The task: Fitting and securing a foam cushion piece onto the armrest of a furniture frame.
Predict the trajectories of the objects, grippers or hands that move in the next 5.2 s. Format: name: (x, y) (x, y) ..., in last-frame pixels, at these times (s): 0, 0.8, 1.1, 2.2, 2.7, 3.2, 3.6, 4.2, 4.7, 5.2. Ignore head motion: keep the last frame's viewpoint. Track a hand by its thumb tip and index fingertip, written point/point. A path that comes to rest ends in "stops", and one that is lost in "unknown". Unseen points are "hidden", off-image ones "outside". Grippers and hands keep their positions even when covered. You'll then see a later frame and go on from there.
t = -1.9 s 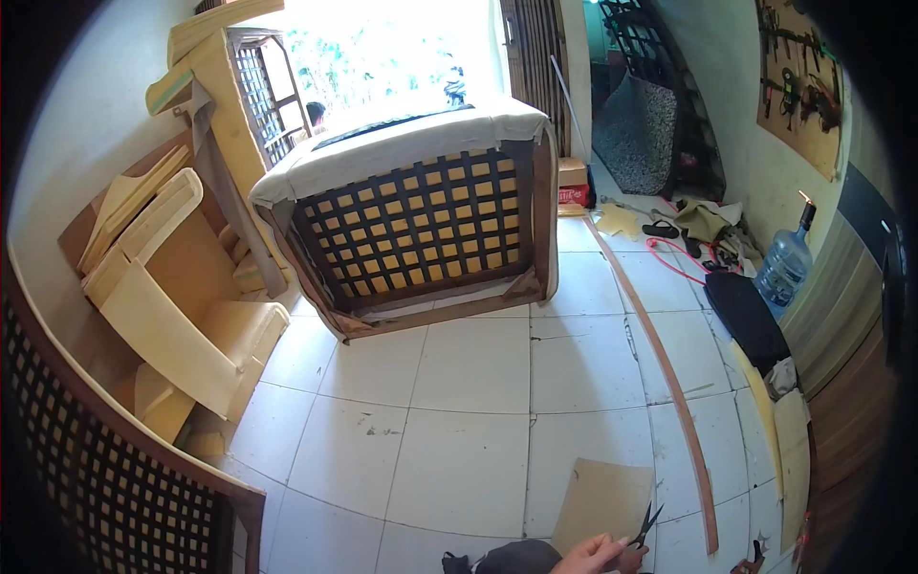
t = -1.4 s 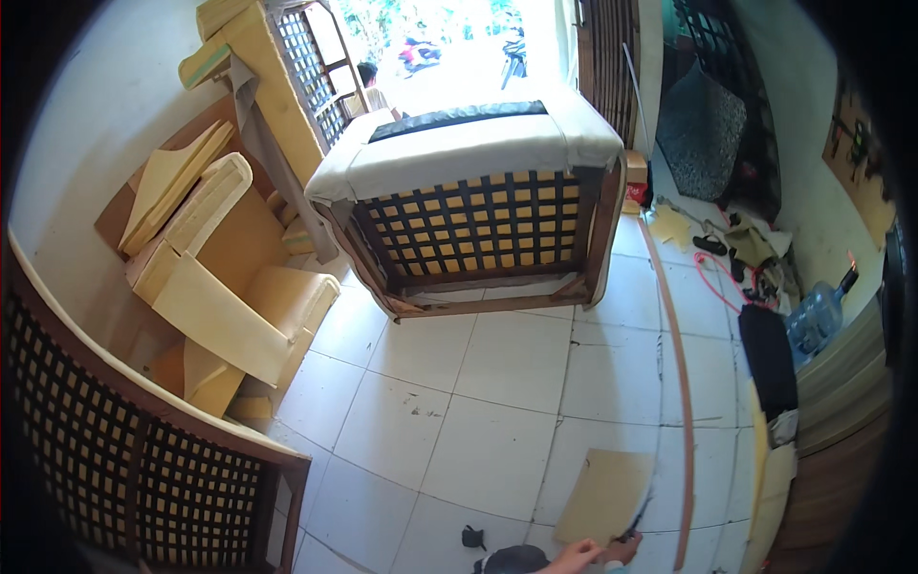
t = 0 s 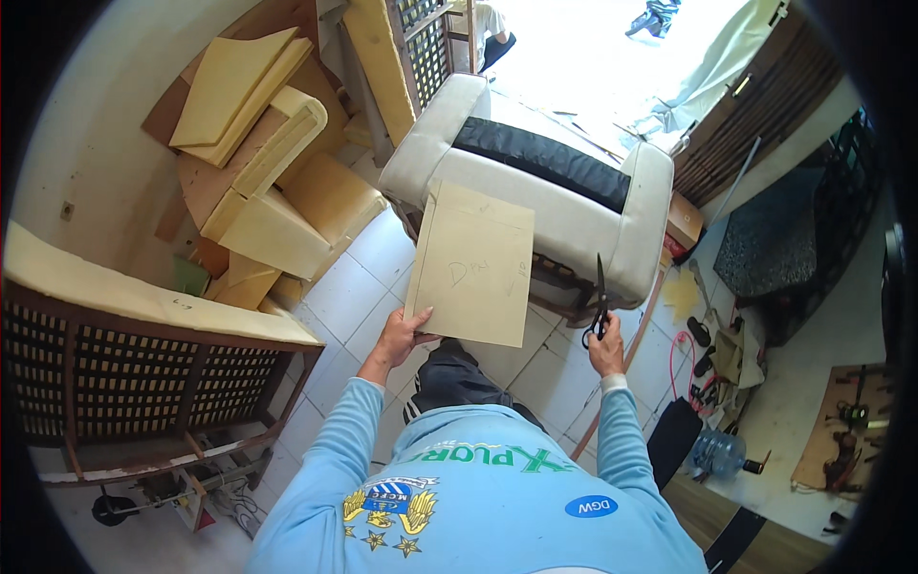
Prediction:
tan cardboard template sheet: (472, 267) (472, 189) (467, 189) (481, 187) (472, 187) (474, 178) (469, 183) (465, 191) stops
black scissors: (600, 303) hidden hidden hidden (607, 226) stops
left hand: (430, 307)/(436, 305) (424, 206)/(427, 215) (414, 208)/(417, 216) (435, 194)/(435, 202) (447, 165)/(447, 170) (449, 160)/(448, 164) (446, 155)/(442, 160) stops
right hand: (593, 331)/(608, 311) (581, 214)/(596, 204) (528, 171)/(528, 145) (461, 167)/(466, 153) (458, 163)/(463, 156) (459, 161)/(465, 150) (453, 162)/(457, 152) (450, 161)/(456, 165) stops

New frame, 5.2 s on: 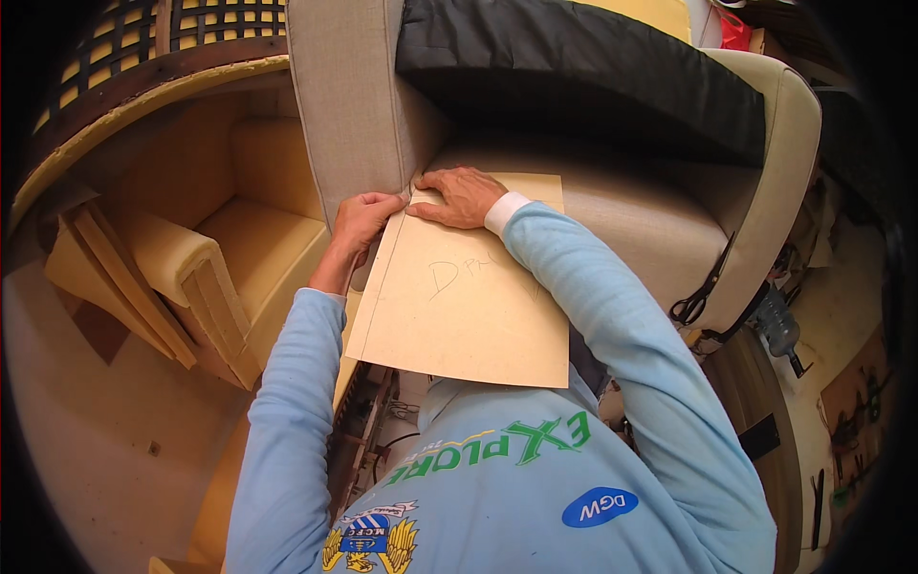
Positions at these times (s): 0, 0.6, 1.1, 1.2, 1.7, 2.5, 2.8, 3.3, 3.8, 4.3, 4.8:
tan cardboard template sheet: (468, 278) (473, 276) (472, 274) (473, 275) (472, 271) (492, 259) (504, 253) (506, 247) (507, 245) (482, 253) (460, 257)
left hand: (402, 197)/(400, 204) (405, 196)/(396, 195) (400, 204)/(392, 202) (400, 205)/(394, 202) (400, 199)/(400, 201) (396, 254)/(396, 238) (443, 279)/(410, 250) (494, 228)/(419, 235) (502, 234)/(430, 226) (497, 246)/(437, 223) (478, 261)/(422, 227)

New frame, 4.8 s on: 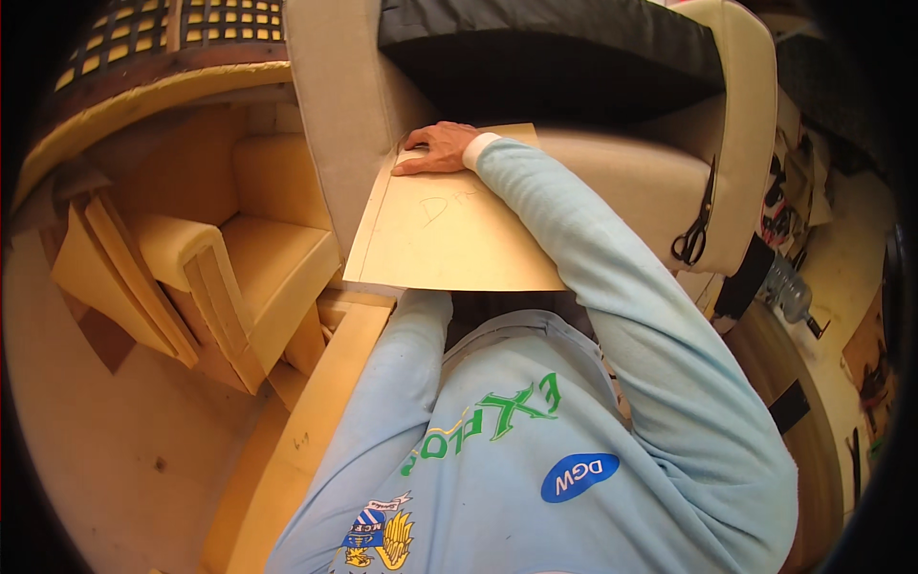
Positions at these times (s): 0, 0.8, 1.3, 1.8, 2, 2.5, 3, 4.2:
tan cardboard template sheet: (452, 215) (449, 217) (450, 216) (450, 216) (451, 216) (452, 218) (462, 231) (475, 229)

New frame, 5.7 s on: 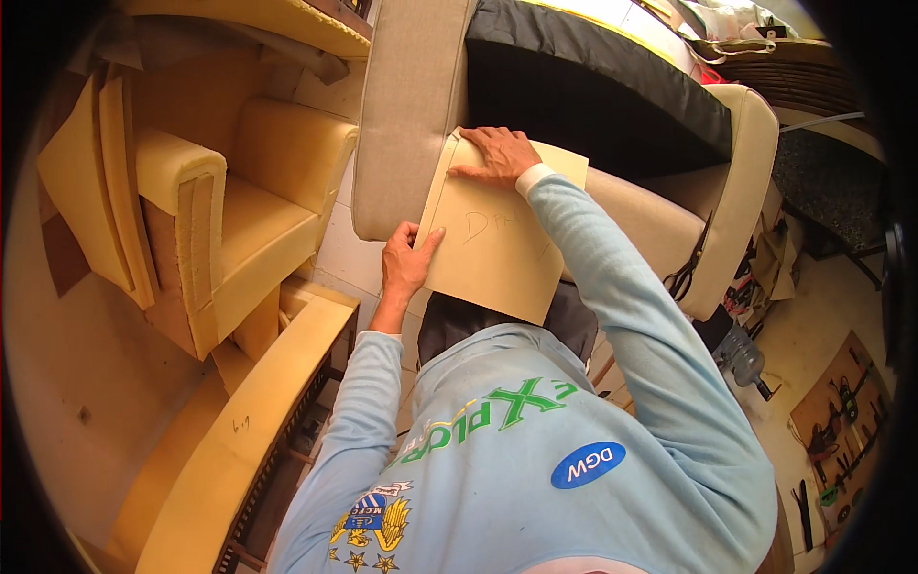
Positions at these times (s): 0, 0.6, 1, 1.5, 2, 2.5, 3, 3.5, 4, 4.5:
tan cardboard template sheet: (499, 228) (501, 216) (503, 217) (519, 182) (501, 220) stops
left hand: (441, 230)/(427, 234) (440, 229)/(427, 234) (440, 226)/(426, 232) (439, 217)/(428, 223) (438, 256)/(434, 261) (437, 256)/(429, 257) (451, 199)/(383, 171) (452, 178)/(371, 168) (446, 179)/(370, 172) (444, 157)/(431, 157)
right hand: (453, 172)/(467, 129) (454, 171)/(470, 118) (464, 157)/(477, 106) (511, 111)/(515, 83) (476, 166)/(474, 123) (461, 195)/(461, 134) (461, 195)/(463, 133) (460, 186)/(469, 134) (457, 182)/(468, 138) (460, 174)/(469, 124)

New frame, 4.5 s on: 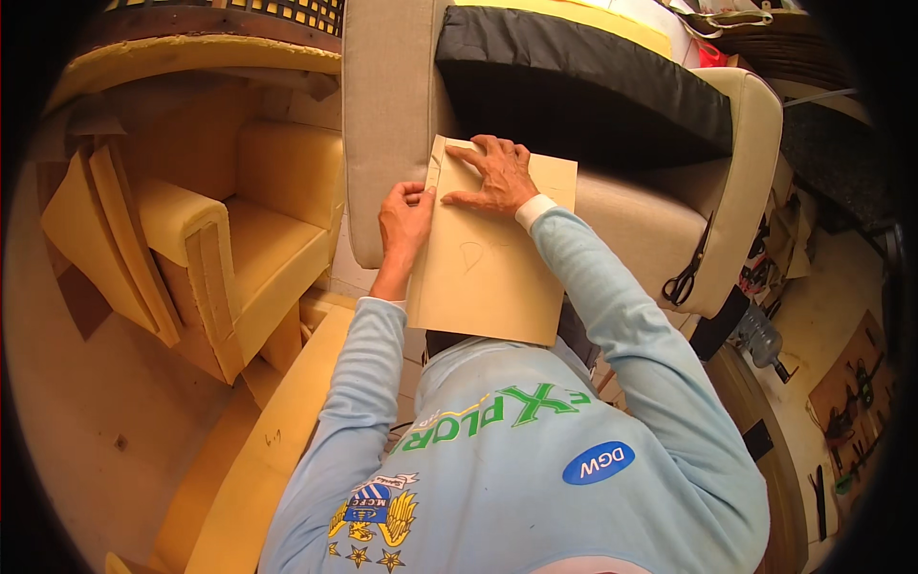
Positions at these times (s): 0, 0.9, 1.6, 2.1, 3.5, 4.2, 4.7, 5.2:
tan cardboard template sheet: (492, 245) (480, 250) (471, 245) (462, 241) (454, 235) (465, 239) stops
left hand: (431, 186)/(419, 185) (427, 173)/(415, 174) (424, 171)/(411, 174) stops
right hand: (448, 201)/(452, 148) (429, 195)/(443, 158) (426, 191)/(441, 161) (425, 190)/(441, 159) (637, 186)/(635, 193) stops

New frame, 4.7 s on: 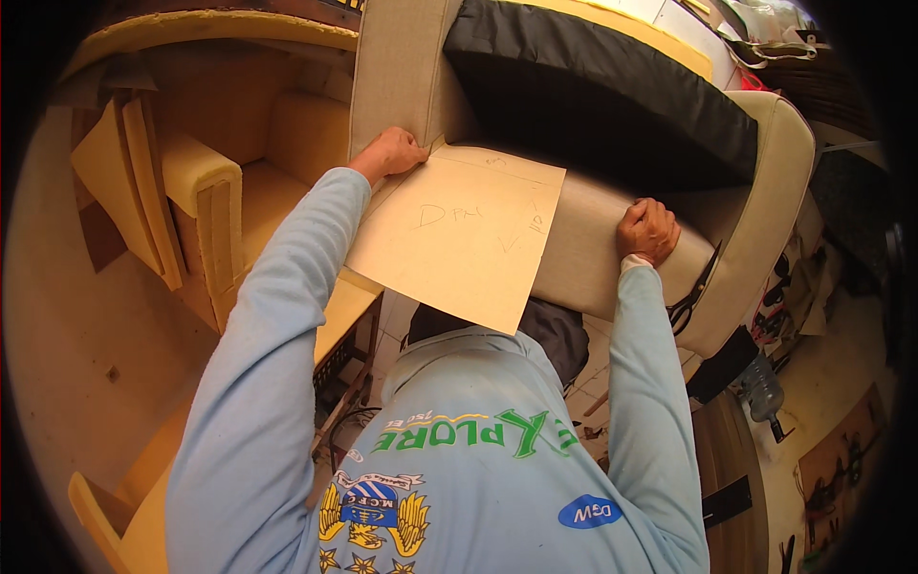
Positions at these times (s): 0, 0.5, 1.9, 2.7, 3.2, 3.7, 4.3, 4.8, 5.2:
tan cardboard template sheet: (463, 231) (461, 231) (460, 231) (459, 231) (514, 246) (542, 251) stops
left hand: (424, 154)/(408, 159) (423, 153)/(408, 159) (423, 154)/(409, 158) (424, 153)/(409, 158) (456, 173)/(445, 176) (482, 196)/(474, 195) unknown

